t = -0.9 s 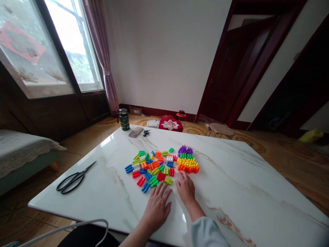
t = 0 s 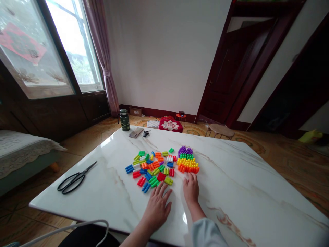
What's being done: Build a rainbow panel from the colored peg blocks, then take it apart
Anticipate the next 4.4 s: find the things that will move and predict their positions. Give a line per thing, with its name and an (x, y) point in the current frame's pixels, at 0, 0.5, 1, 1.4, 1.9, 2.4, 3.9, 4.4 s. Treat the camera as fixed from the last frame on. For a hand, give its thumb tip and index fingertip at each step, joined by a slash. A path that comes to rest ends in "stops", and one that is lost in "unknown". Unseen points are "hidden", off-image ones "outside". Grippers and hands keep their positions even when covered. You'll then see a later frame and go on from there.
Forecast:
orange peg block: hidden hidden (157, 154) (154, 154) (181, 179) (196, 185) (188, 173) (188, 173)
right hand: (186, 177)/(186, 172) (171, 173)/(167, 170) (160, 154)/(157, 152) (157, 154)/(156, 153) (180, 179)/(178, 174) (199, 178)/(199, 180) (191, 180)/(189, 179) (182, 188)/(179, 184)

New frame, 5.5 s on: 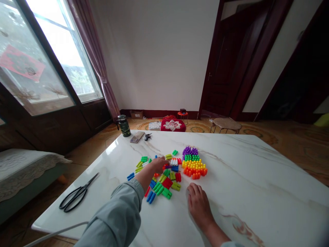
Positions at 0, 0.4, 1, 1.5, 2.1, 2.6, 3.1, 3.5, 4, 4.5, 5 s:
orange peg block: (164, 167) (163, 161) (185, 193) (185, 192) (207, 177) (208, 176) (200, 175) stops
orange peg block: hidden hidden (180, 189) (175, 195) (176, 194) (175, 192) (176, 193) (176, 193) (175, 193) (181, 192) (181, 191)
left hand: (161, 172)/(170, 165) (162, 167)/(167, 158) (187, 195)/(184, 186) (174, 198)/(176, 195) (174, 195)/(174, 191) (175, 195)/(174, 190) (175, 195)/(175, 192) (175, 195)/(175, 192) (173, 197)/(175, 191) (172, 198)/(175, 191) (150, 179)/(151, 169)
right hand: (191, 195)/(186, 189) (191, 194)/(186, 189) (187, 197)/(183, 189) (189, 195)/(184, 189) (209, 179)/(208, 177) (208, 177)/(207, 175) (208, 178)/(206, 179) (197, 182)/(194, 185) (180, 193)/(178, 185) (182, 194)/(180, 192) (181, 193)/(180, 192)

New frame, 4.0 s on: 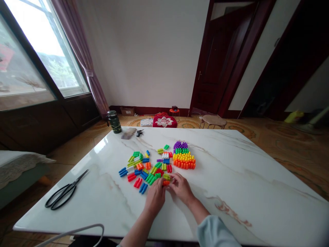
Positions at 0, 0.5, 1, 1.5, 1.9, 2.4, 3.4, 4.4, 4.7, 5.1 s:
orange peg block: (166, 183) (171, 182) (171, 181) (172, 180) (175, 179) (195, 169) stops
orange peg block: (140, 166) (140, 166) (146, 166) (152, 167) (168, 183) (168, 183) (168, 183) (184, 181) (183, 178) (181, 173)
left hand: (164, 186)/(166, 182) (163, 187)/(166, 182) (142, 172)/(143, 163) (149, 170)/(153, 165) (163, 184)/(166, 177) (165, 184)/(166, 178) (165, 184)/(167, 178) (166, 187)/(169, 181) stops
right hand: (171, 183)/(169, 176) (172, 183)/(171, 181) (172, 182)/(171, 182) (173, 182)/(171, 181) (176, 181)/(174, 176) (197, 172)/(196, 168) (198, 171)/(198, 166) (185, 175)/(186, 181) (185, 172)/(188, 179) (182, 174)/(181, 173)

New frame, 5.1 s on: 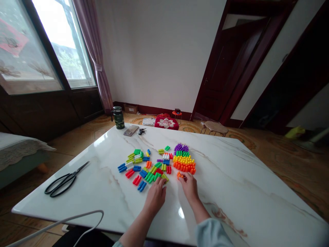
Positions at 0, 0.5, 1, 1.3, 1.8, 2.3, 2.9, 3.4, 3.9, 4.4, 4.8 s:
orange peg block: (180, 176) (176, 167) stops
orange peg block: (149, 164) (149, 164) (149, 164) (149, 164) (149, 164) (149, 164) (150, 163) (151, 161) (164, 178) (168, 182) (165, 182)
left hand: (163, 188)/(168, 183) (163, 188)/(167, 183) (163, 189)/(168, 183) (164, 189)/(168, 183) (163, 189)/(168, 183) (147, 167)/(147, 162) (149, 166)/(149, 160) (150, 163)/(153, 158) (164, 181)/(168, 176) (157, 196)/(160, 189) (158, 190)/(162, 180)
right hand: (181, 176)/(180, 175) (177, 179)/(173, 175) (174, 179)/(170, 170) (174, 179)/(170, 169) (171, 182)/(167, 170) (172, 182)/(166, 171) (171, 182)/(166, 171) (172, 182)/(167, 170) (166, 184)/(164, 173) (169, 183)/(169, 181) (169, 183)/(166, 178)

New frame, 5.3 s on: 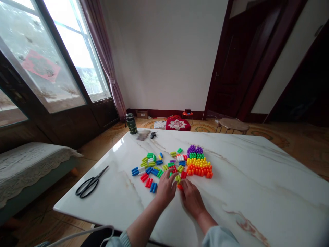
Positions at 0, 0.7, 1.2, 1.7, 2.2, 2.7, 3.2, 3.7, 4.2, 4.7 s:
blue peg block: (135, 172) (135, 172) (135, 172) (135, 172) (135, 172) (135, 172) (140, 174) (148, 181) (158, 190) (172, 202)
white peg block: (142, 169) (142, 169) (142, 169) (142, 169) (142, 169) (142, 169) (145, 170) (154, 177) (165, 185) (178, 195)
left hand: (175, 183)/(179, 175) (175, 159)/(178, 158) (185, 158)/(185, 156) (184, 158)/(191, 157) (181, 155)/(182, 149) (158, 156)/(160, 154) (141, 173)/(143, 170) (151, 162)/(153, 162) (157, 166)/(158, 162) (171, 195)/(168, 188)

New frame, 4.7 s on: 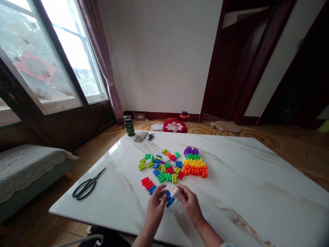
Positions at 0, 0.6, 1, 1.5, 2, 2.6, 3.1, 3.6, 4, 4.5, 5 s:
orange peg block: (175, 186) (173, 187) (173, 187) (173, 187) (173, 187) (173, 187) (173, 187) (173, 187) (173, 187) (173, 187) (167, 192)
blue peg block: (169, 199) (163, 181) hidden hidden hidden hidden hidden hidden hidden hidden hidden
white peg block: (175, 192) (177, 179) hidden hidden hidden hidden hidden hidden hidden hidden hidden
blue peg block: hidden hidden hidden hidden hidden (184, 179) (199, 185) (196, 185) (185, 186) (181, 183) (180, 181)
left hand: (168, 192)/(165, 186) (167, 184)/(166, 179) (154, 197)/(152, 184) (159, 184)/(152, 173) stops
right hand: (179, 191)/(176, 186) (178, 178)/(179, 177) (181, 198)/(180, 189) (174, 179)/(171, 173) (162, 171)/(157, 168) (182, 182)/(187, 176) (199, 187)/(202, 182) (198, 187)/(200, 184) (189, 188)/(188, 186) (184, 185)/(182, 183) (173, 192)/(165, 190)

